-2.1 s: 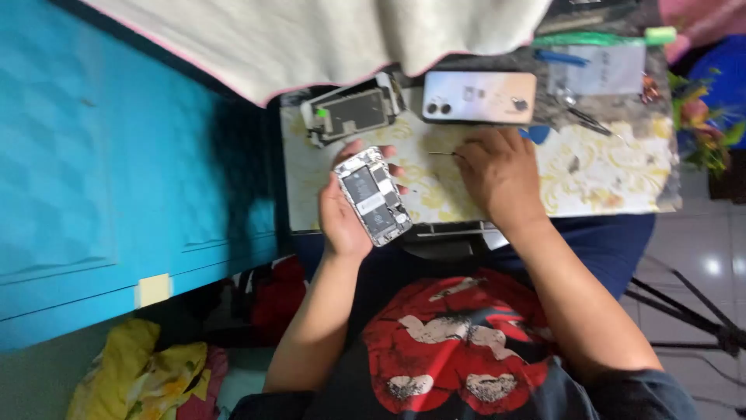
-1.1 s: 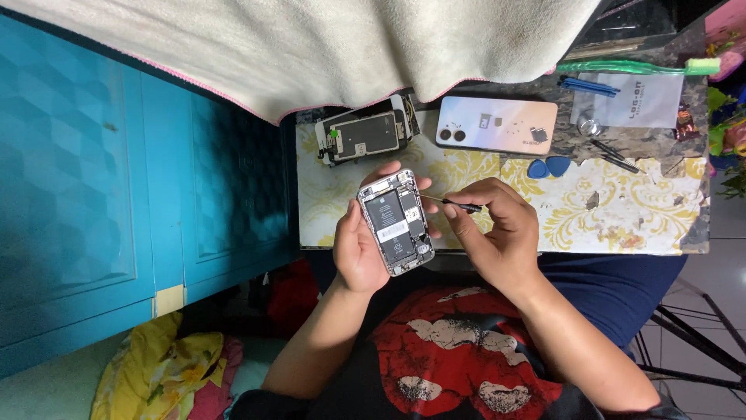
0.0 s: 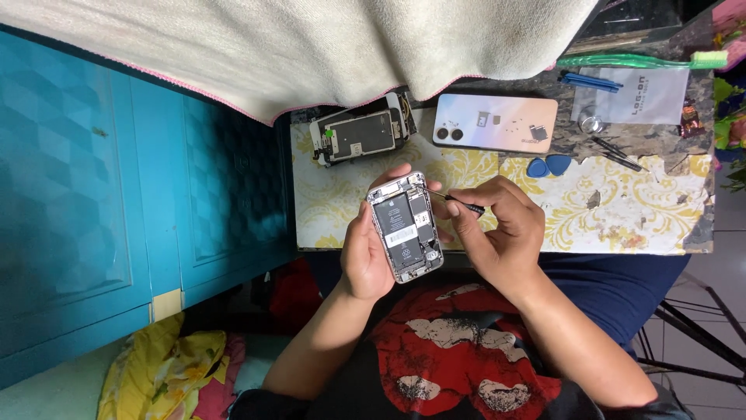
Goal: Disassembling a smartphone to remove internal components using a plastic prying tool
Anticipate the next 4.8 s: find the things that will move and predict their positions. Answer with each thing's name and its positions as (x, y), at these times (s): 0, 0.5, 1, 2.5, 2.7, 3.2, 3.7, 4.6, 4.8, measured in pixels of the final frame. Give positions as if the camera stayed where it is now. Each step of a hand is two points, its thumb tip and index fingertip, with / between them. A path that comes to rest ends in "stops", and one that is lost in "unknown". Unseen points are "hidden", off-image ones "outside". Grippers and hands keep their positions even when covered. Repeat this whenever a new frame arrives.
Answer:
opened smartphone with exposed battery: (406, 228) (405, 225) (402, 227) (396, 230) (382, 223) (351, 224) (345, 229) (345, 227) (348, 219)
small black-handled screwdriver: (455, 201) (456, 191) (460, 191) (487, 192) (467, 208) (439, 213) (405, 230) (413, 228) (416, 227)
left hand: (365, 205)/(406, 166) (369, 205)/(403, 161) (358, 205)/(401, 165) (343, 197)/(390, 162) (335, 203)/(375, 154) (301, 218)/(321, 154) (308, 229)/(313, 166) (327, 234)/(308, 164) (357, 231)/(315, 177)
right hand: (453, 199)/(452, 190) (472, 195)/(461, 187) (468, 199)/(474, 197) (492, 201)/(503, 195) (474, 216)/(482, 210) (455, 222)/(436, 222) (411, 234)/(406, 236) (418, 238)/(416, 238) (422, 236)/(420, 238)

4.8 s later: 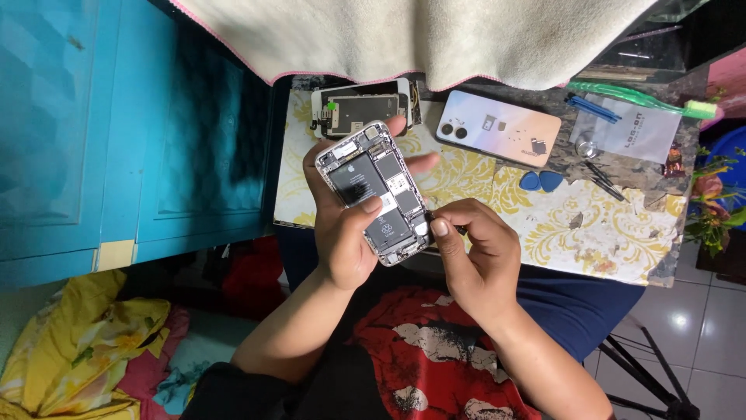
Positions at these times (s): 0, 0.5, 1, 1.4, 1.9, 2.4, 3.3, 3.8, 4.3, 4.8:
opened smartphone with exposed battery: (375, 194) (390, 187) (391, 191) (391, 189) (391, 194) (388, 196) (387, 202) (386, 212) (383, 222) (385, 218)
small black-handled screwdriver: (431, 216) (447, 203) (449, 207) (449, 204) (448, 207) (446, 212) (447, 217) (447, 220) stops
left hand: (382, 208)/(349, 141) (430, 213)/(372, 127) (426, 222)/(358, 125) (425, 221)/(361, 124) (426, 224)/(357, 125) (423, 228)/(355, 129) (420, 233)/(358, 132) (409, 224)/(378, 146) (405, 225)/(387, 158) (402, 224)/(378, 147)
right hand: (437, 226)/(434, 227) (456, 213)/(449, 210) (459, 217)/(453, 215) (460, 214)/(451, 212) (459, 218)/(451, 213) (456, 223)/(450, 216) (456, 227)/(447, 221) (454, 229)/(444, 221) stops

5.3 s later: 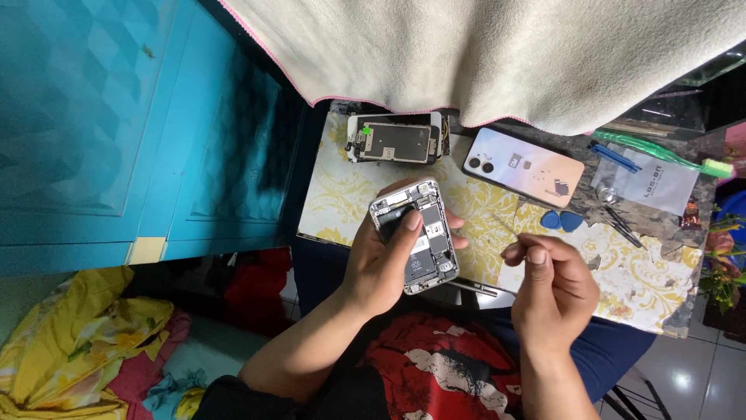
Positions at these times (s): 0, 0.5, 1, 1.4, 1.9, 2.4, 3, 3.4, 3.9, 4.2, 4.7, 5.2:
opened smartphone with exposed battery: (415, 236) (425, 246) (430, 245) (434, 243) (434, 241) (422, 239) (415, 240) (415, 241) (410, 244) (412, 247) (421, 248) (427, 249)
small black-handled screwdriver: (516, 237) (475, 227) (478, 227) (477, 226) (475, 221) (468, 213) (447, 212) (448, 204) (438, 205) (449, 207) (449, 197) (459, 195)
left hand: (416, 222)/(429, 188) (431, 235)/(444, 194) (435, 233)/(446, 194) (444, 232)/(453, 193) (446, 233)/(452, 194) (434, 233)/(439, 195) (422, 224)/(431, 196) (420, 223)/(429, 194) (414, 222)/(422, 197) (414, 220)/(422, 198) (426, 217)/(439, 211) (439, 221)/(450, 213)
right hand: (535, 252)/(528, 241) (483, 243)/(491, 232) (485, 243)/(491, 231) (484, 246)/(496, 238) (477, 232)/(489, 224) (466, 225)/(467, 203) (443, 219)/(453, 209) (458, 197)/(475, 224) (450, 207)/(445, 208) (445, 208)/(442, 194) (453, 204)/(457, 194) (456, 202)/(469, 188)

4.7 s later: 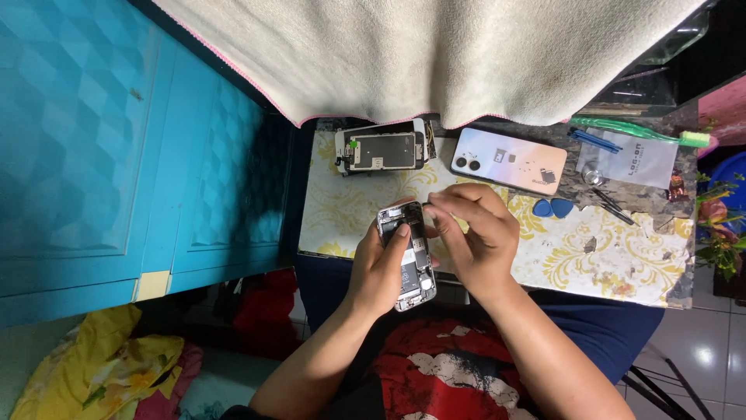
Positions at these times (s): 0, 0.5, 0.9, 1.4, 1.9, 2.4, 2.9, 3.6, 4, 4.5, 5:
opened smartphone with exposed battery: (407, 255) (413, 256) (416, 257) (415, 256) (414, 253) (423, 200) (454, 207) (405, 177) (403, 171) (476, 165) (410, 227)
small black-handled screwdriver: (427, 203) (439, 198) (442, 199) (442, 198) (461, 189) (517, 175) (550, 173) (581, 183) (566, 193) (544, 198) (481, 208)
left hand: (407, 225)/(421, 217) (420, 227)/(432, 219) (425, 227)/(437, 217) (428, 225)/(438, 215) (411, 223)/(395, 183) (443, 185)/(444, 180) (485, 169)/(488, 178) (479, 159)/(482, 151) (470, 164)/(483, 149) (481, 155)/(490, 143) (367, 192)/(401, 168)
right hand: (432, 209)/(433, 200) (436, 207)/(445, 193) (438, 208)/(449, 192) (439, 205)/(452, 189) (465, 188)/(486, 173) (520, 173)/(531, 172) (541, 174)/(553, 177) (557, 185)/(575, 191) (536, 196)/(554, 202) (514, 204)/(534, 210) (477, 215)/(489, 220)

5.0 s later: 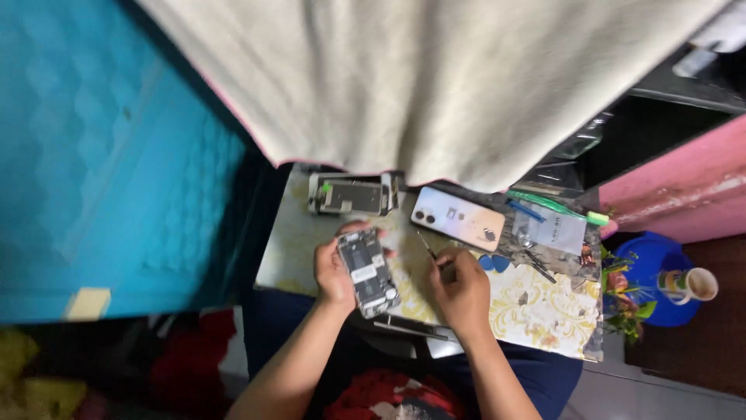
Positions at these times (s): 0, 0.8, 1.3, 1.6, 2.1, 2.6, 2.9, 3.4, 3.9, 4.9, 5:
opened smartphone with exposed battery: (368, 272) (376, 271) (378, 276) (381, 277) (383, 276) (373, 279) (349, 274) (353, 276) (364, 286) stops
small black-handled screwdriver: (431, 253) (410, 249) stops
blue triangular plastic prying pick: (486, 262) (486, 262) (486, 262) (491, 269) (493, 273) (418, 285) (397, 299) (390, 296) (407, 295) (393, 276) (397, 275)
left hand: (330, 236)/(363, 217) (346, 233)/(378, 216) (346, 240)/(383, 224) (349, 242)/(385, 224) (352, 246)/(387, 224) (333, 255)/(369, 227) (296, 264)/(332, 232) (296, 269)/(336, 239) (333, 265)/(359, 235) (334, 280)/(373, 248) (331, 274)/(371, 246)
right hand: (429, 263)/(439, 267) (415, 269)/(424, 274) (505, 269)/(514, 264) (481, 275)/(498, 268) (483, 283)/(502, 277) (425, 291)/(427, 283) (406, 310)/(412, 302) (396, 301)/(402, 300) (415, 299)/(418, 292) (401, 278)/(405, 279) (406, 277)/(408, 273)

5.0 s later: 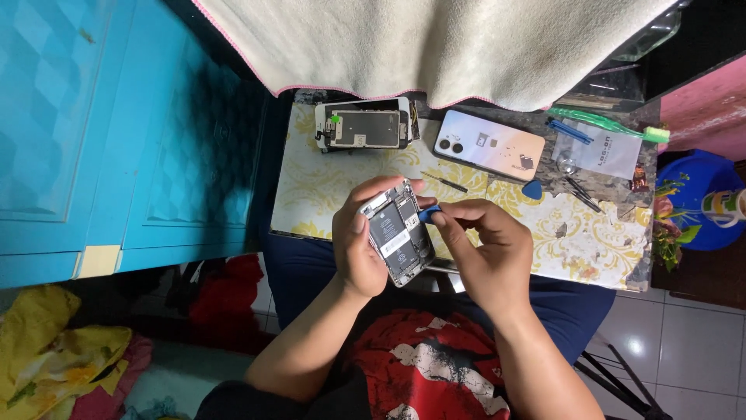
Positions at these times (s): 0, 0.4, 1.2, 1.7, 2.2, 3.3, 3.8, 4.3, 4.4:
opened smartphone with exposed battery: (397, 231) (398, 230) (401, 233) (399, 228) (377, 211) (395, 207) (386, 200) (382, 207) (384, 213)
blue triangular plastic prying pick: (429, 213) (430, 215) (435, 216) (455, 212) (458, 215) (450, 232) (443, 205) (416, 226) (416, 225)
left hand: (355, 215)/(400, 181) (356, 213)/(398, 177) (359, 206)/(404, 172) (350, 189)/(389, 157) (329, 180)/(345, 162) (423, 233)/(346, 162) (415, 221)/(351, 161) (412, 232)/(337, 175) (414, 236)/(336, 183)
right hand: (439, 215)/(441, 211) (438, 217)/(445, 218) (444, 218)/(448, 211) (460, 216)/(462, 210) (455, 225)/(461, 219) (453, 229)/(460, 237) (435, 208)/(447, 211) (425, 225)/(424, 228) (427, 226)/(425, 229)

